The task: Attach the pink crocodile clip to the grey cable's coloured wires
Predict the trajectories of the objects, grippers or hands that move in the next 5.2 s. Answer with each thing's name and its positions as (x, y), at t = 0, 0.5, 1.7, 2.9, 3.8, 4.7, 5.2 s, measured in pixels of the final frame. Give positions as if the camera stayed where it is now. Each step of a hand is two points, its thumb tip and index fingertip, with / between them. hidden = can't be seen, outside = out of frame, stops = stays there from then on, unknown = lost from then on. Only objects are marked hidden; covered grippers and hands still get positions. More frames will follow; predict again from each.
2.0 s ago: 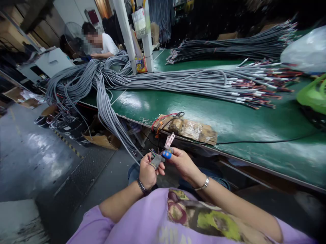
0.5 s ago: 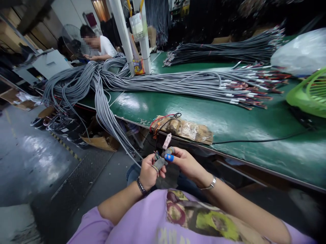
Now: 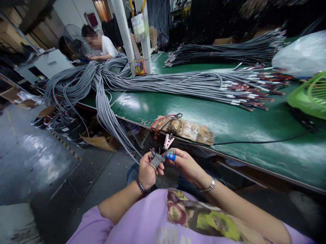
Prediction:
grey cable with coloured wires: (136, 161) (138, 164) (137, 159) (138, 159) (137, 158) (136, 164) (142, 168)
left hand: (161, 154)/(160, 160) (168, 160)/(165, 164) (166, 152)/(165, 158) (165, 151)/(163, 155) (162, 148)/(161, 154) (160, 153)/(161, 158) (170, 166)/(169, 157)
right hand: (167, 155)/(167, 158) (164, 156)/(165, 158) (173, 134)/(165, 142) (174, 132)/(166, 140) (174, 137)/(168, 145) (179, 137)/(169, 144) (170, 169)/(167, 164)

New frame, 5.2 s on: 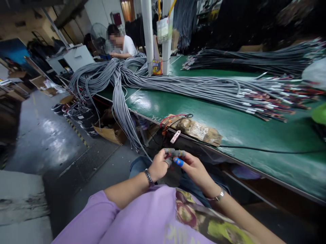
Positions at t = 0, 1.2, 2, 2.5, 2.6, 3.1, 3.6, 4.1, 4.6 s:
grey cable with coloured wires: (148, 157) (164, 158) (138, 157) (138, 154) (138, 153) (142, 152) (143, 146) (143, 142) (142, 145)
left hand: (174, 159)/(175, 152) (210, 168)/(196, 171) (170, 166)/(165, 167) (165, 153)/(164, 159) (166, 154)/(163, 159) (172, 154)/(166, 160) (172, 151)/(165, 156) (174, 147)/(170, 152) (173, 149)/(169, 152)
right hand: (175, 160)/(172, 156) (204, 160)/(201, 164) (163, 161)/(167, 163) (167, 155)/(170, 157) (168, 154)/(170, 157) (168, 149)/(170, 153) (178, 133)/(172, 141) (182, 131)/(173, 137) (183, 130)/(174, 139)

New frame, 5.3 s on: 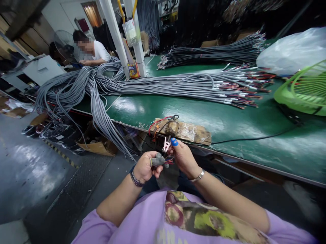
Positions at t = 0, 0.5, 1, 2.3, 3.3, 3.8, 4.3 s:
grey cable with coloured wires: (133, 159) (134, 159) (136, 163) (136, 163) (136, 165) (136, 169) (137, 166)
left hand: (165, 159)/(162, 162) (167, 158)/(164, 161) (167, 161)/(164, 165) (164, 159)/(162, 164) (164, 159)/(163, 165) (177, 173)/(171, 174) (172, 165)/(168, 169)
right hand: (172, 138)/(169, 147) (171, 134)/(165, 141) (171, 139)/(165, 144) (170, 137)/(165, 143) (173, 143)/(164, 152) (163, 164)/(170, 167) (167, 162)/(168, 164)

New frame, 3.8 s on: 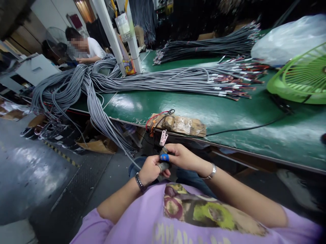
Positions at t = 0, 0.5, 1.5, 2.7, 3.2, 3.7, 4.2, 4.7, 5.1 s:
grey cable with coloured wires: (134, 163) (135, 161) (133, 163) (134, 156) (134, 157) (135, 157) (134, 158) stops
left hand: (173, 165)/(169, 166) (168, 157)/(166, 162) (159, 154)/(158, 159) (165, 150)/(163, 155) (162, 153)/(162, 159) (161, 148)/(160, 154) (160, 151)/(160, 156) (165, 155)/(163, 160) (164, 154)/(163, 158)
right hand: (160, 157)/(167, 160) (164, 155)/(165, 157) (155, 151)/(159, 153) (167, 130)/(162, 136) (167, 131)/(161, 137) (167, 130)/(161, 138) (170, 138)/(162, 147) (163, 152)/(162, 154) (160, 152)/(161, 153)

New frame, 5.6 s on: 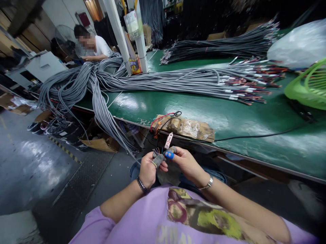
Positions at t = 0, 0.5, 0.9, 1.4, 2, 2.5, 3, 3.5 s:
left hand: (163, 155)/(162, 159) (164, 155)/(163, 160) (162, 154)/(161, 160) (167, 153)/(165, 158) (170, 154)/(167, 159) (166, 155)/(164, 160) (167, 152)/(166, 158) (162, 153)/(162, 157)
right hand: (165, 154)/(168, 156) (163, 153)/(166, 155) (167, 151)/(168, 155) (171, 138)/(170, 145) (175, 133)/(168, 142) stops

